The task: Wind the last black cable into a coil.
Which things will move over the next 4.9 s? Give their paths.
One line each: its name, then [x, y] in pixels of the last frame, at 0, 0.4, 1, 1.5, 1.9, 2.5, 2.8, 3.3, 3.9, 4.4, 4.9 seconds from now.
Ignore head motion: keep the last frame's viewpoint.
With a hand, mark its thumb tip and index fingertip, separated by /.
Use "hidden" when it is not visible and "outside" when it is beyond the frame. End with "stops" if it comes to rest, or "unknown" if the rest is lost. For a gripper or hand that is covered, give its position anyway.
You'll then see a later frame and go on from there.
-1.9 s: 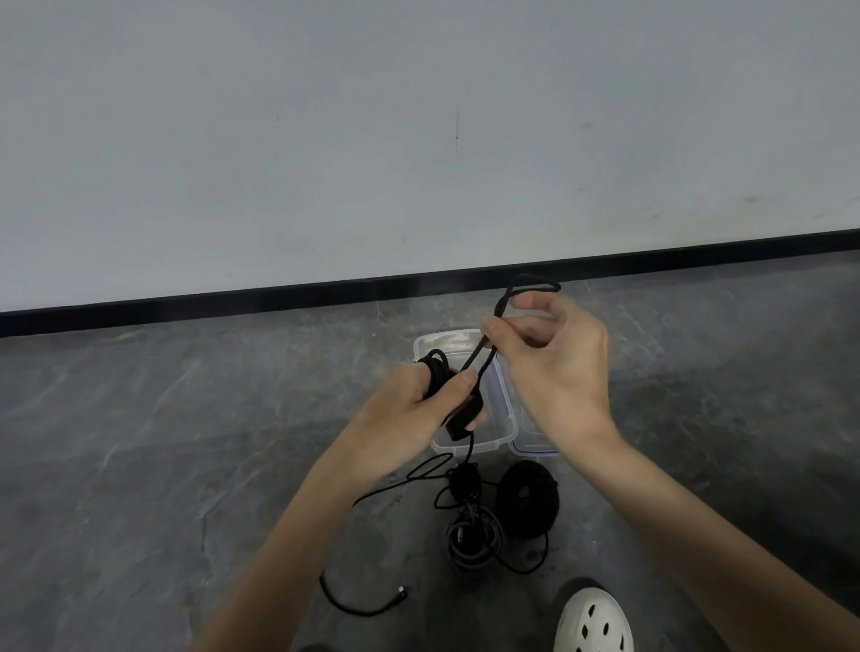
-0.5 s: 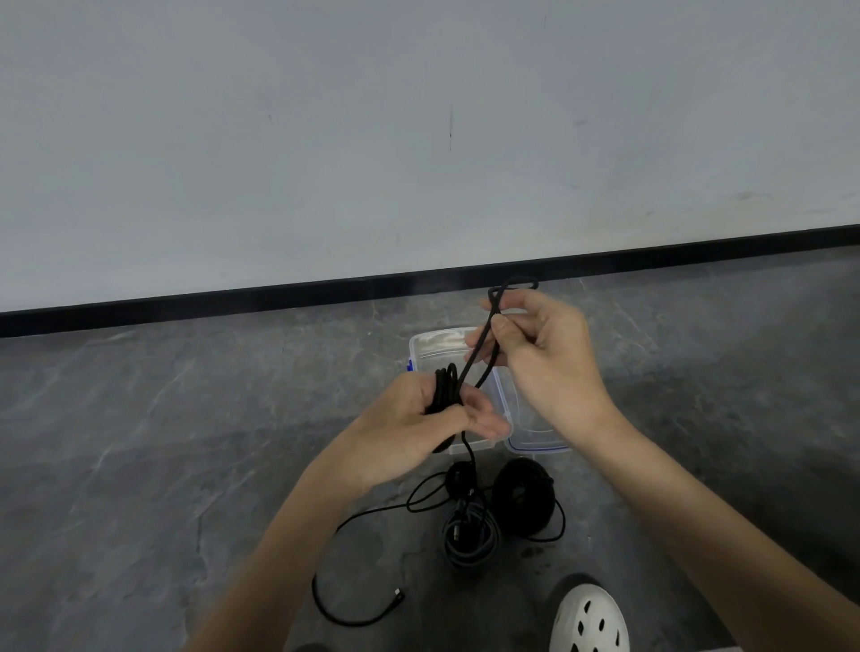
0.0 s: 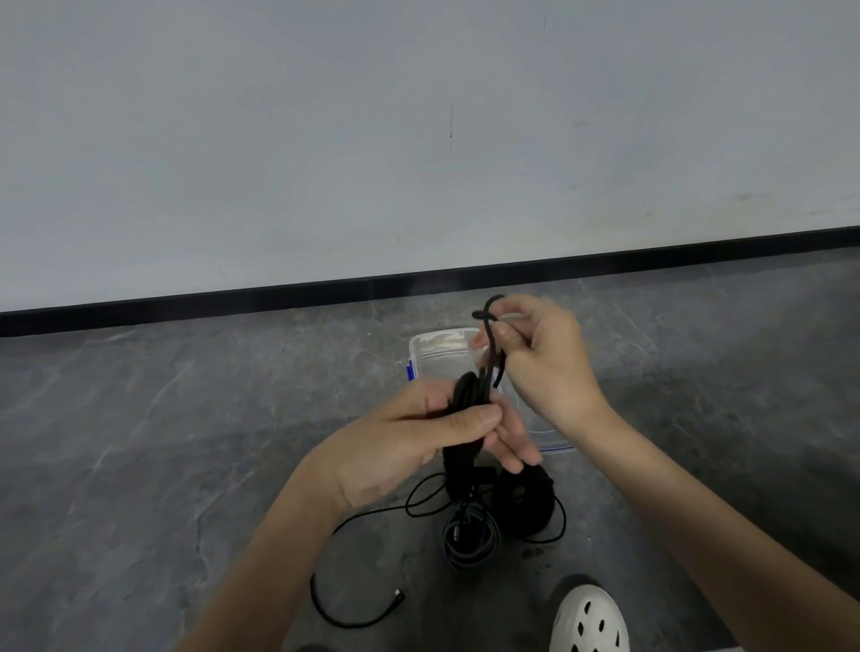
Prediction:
black cable with strap: [468, 403] [444, 401] [380, 349] [329, 337] [351, 336] [355, 338] [363, 338] [342, 335] [395, 340] [442, 407] [437, 406]
left hand: [501, 408]/[528, 431] [474, 372]/[499, 409] [356, 298]/[392, 293] [292, 294]/[322, 285] [318, 297]/[345, 289] [323, 298]/[351, 289] [330, 299]/[358, 290] [311, 296]/[341, 287] [410, 335]/[432, 342] [455, 351]/[489, 419] [462, 353]/[469, 412]
right hand: [502, 327]/[480, 317] [462, 378]/[448, 386] [421, 423]/[408, 426] [380, 432]/[404, 449] [427, 388]/[402, 406] [429, 357]/[436, 359] [449, 356]/[463, 401] [458, 434]/[414, 430] [430, 388]/[443, 406] [451, 357]/[453, 360] [467, 343]/[465, 349]

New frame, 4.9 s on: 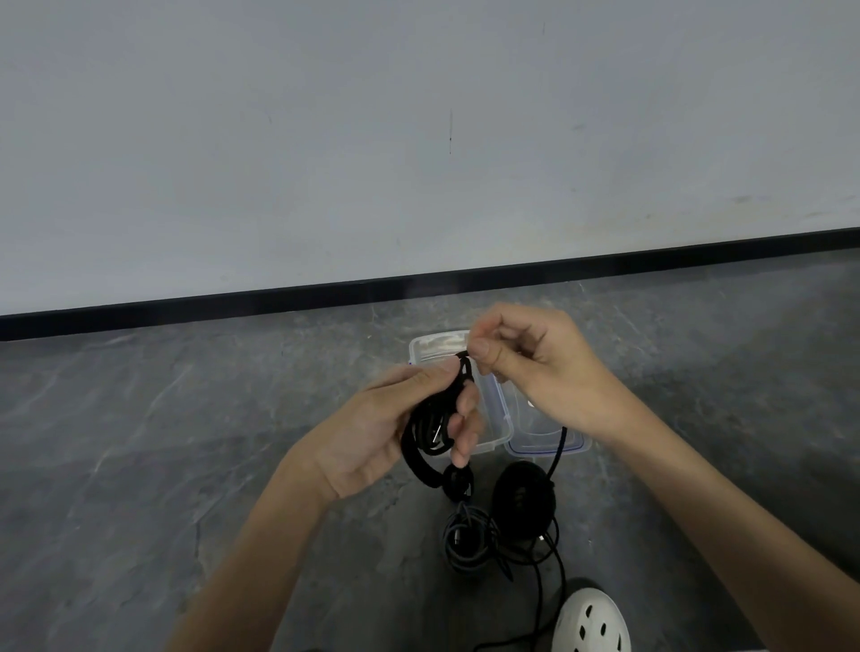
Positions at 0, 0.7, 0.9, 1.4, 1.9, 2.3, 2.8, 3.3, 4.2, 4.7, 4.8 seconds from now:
black cable with strap: [438, 410] [427, 373] [417, 364] [386, 338] [368, 319] [389, 340] [434, 394] [450, 415] [404, 341] [384, 332] [376, 330]
left hand: [463, 356]/[470, 415] [426, 331]/[466, 337] [413, 314]/[454, 331] [369, 306]/[408, 292] [386, 312]/[410, 302] [412, 341]/[417, 341] [444, 341]/[460, 388] [467, 364]/[504, 418] [369, 293]/[438, 300] [352, 292]/[408, 291] [341, 289]/[398, 288]
right hand: [467, 346]/[465, 352] [448, 383]/[432, 403] [428, 398]/[421, 421] [407, 420]/[395, 434] [418, 422]/[398, 422] [428, 397]/[417, 412] [447, 364]/[440, 375] [468, 354]/[460, 350] [431, 381]/[418, 402] [416, 416]/[416, 423] [412, 427]/[400, 423]

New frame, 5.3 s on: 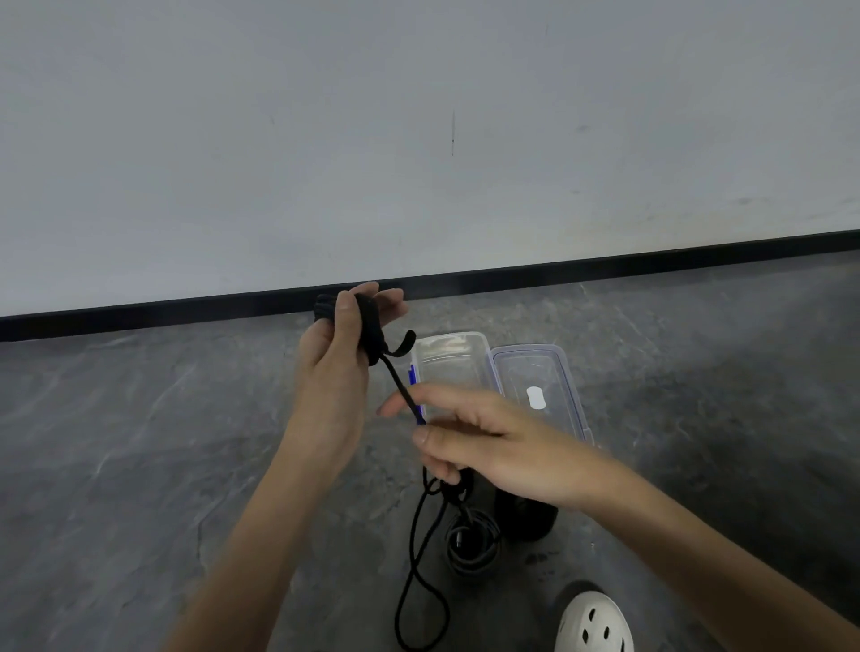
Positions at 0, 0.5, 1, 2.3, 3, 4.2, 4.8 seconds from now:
black cable with strap: [367, 327] [422, 381] [449, 431] [390, 336] [373, 324] [436, 389] [389, 344]
left hand: [345, 293]/[383, 288] [434, 348]/[435, 400] [478, 387]/[495, 448] [361, 291]/[412, 296] [387, 312]/[407, 306] [468, 381]/[448, 418] [415, 326]/[430, 368]
right hand: [415, 428]/[384, 417] [439, 394]/[429, 416] [476, 377]/[471, 371] [470, 428]/[435, 426] [450, 456]/[426, 441] [474, 378]/[478, 401] [484, 414]/[488, 429]

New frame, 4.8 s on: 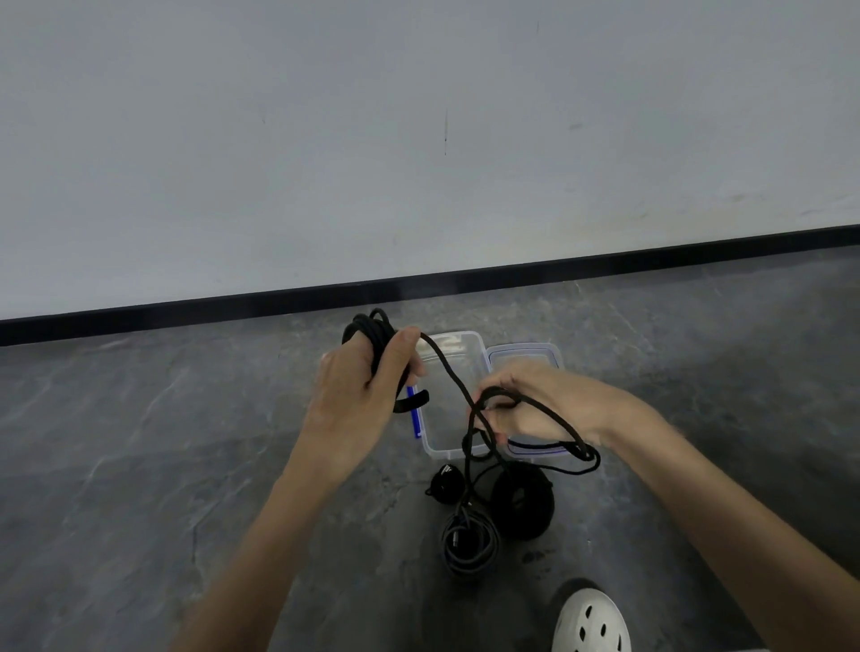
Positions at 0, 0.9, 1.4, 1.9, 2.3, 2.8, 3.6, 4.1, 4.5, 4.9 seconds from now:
black cable with strap: [380, 344] [375, 340] [359, 334] [336, 338] [329, 337] [377, 355] [405, 377] [377, 359] [365, 344] [393, 366]
left hand: [406, 326]/[422, 368] [395, 317]/[416, 363] [377, 309]/[403, 350] [355, 304]/[379, 346] [345, 300]/[373, 344] [378, 313]/[411, 362] [422, 349]/[434, 402] [398, 332]/[416, 380] [391, 324]/[402, 366] [401, 322]/[427, 367]
right hand: [477, 413]/[482, 429] [440, 368]/[448, 392] [434, 400]/[452, 346] [502, 386]/[476, 359] [518, 325]/[508, 331] [516, 329]/[492, 303] [506, 304]/[480, 311] [540, 360]/[470, 291] [493, 344]/[462, 284] [493, 345]/[475, 291]

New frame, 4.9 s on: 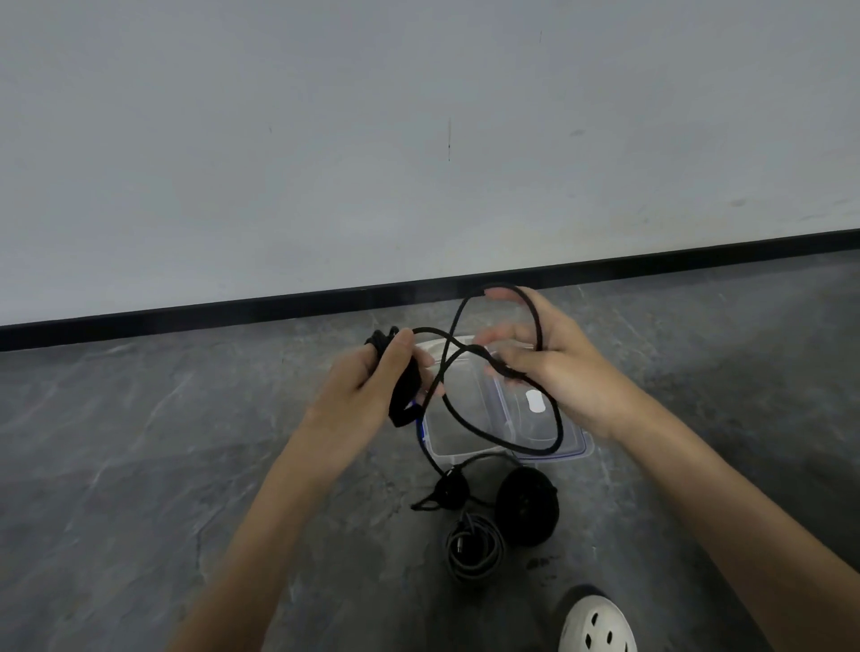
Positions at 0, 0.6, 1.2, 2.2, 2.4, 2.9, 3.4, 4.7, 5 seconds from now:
black cable with strap: [399, 372] [355, 343] [406, 360] [384, 352] [363, 344] [380, 348] [440, 406] [425, 392] [446, 416]
left hand: [408, 329]/[433, 373] [370, 315]/[400, 351] [437, 343]/[440, 389] [362, 301]/[409, 320] [335, 298]/[381, 296] [417, 347]/[414, 357] [484, 415]/[440, 445] [459, 382]/[435, 423] [474, 404]/[463, 464]
right hand: [499, 351]/[480, 297] [539, 299]/[554, 292] [450, 356]/[449, 345] [449, 422]/[448, 431] [427, 428]/[423, 441] [455, 425]/[432, 431] [494, 362]/[479, 381] [471, 393]/[454, 413] [485, 372]/[470, 390]

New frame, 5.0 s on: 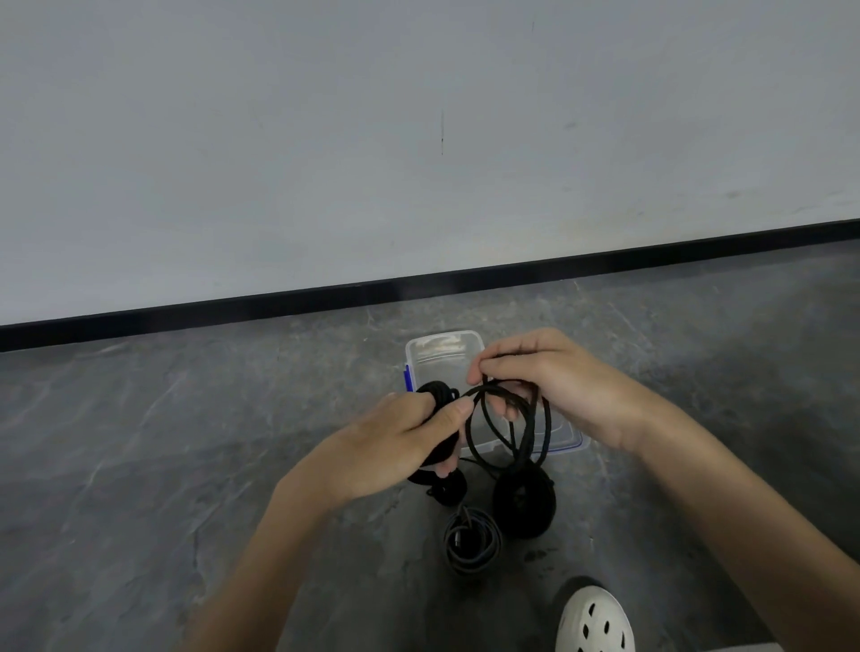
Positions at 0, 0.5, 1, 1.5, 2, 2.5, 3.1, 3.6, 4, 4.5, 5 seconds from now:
black cable with strap: [441, 410] [410, 368] [364, 342] [368, 346] [308, 332] [387, 348] [459, 444] [429, 408] [394, 369] [445, 420] [371, 351]
left hand: [468, 398]/[458, 457] [431, 349]/[436, 402] [362, 311]/[391, 365] [378, 319]/[401, 370] [299, 296]/[336, 336] [402, 322]/[423, 380] [497, 392]/[486, 452] [455, 370]/[457, 418] [397, 322]/[417, 363] [464, 364]/[463, 419] [328, 290]/[367, 303]
right hand: [479, 365]/[464, 383] [472, 392]/[466, 420] [482, 424]/[463, 433] [474, 322]/[464, 333] [581, 309]/[574, 339] [476, 332]/[505, 273] [521, 290]/[517, 292] [530, 327]/[524, 291] [499, 341]/[509, 317] [504, 323]/[496, 287] [487, 373]/[460, 348]

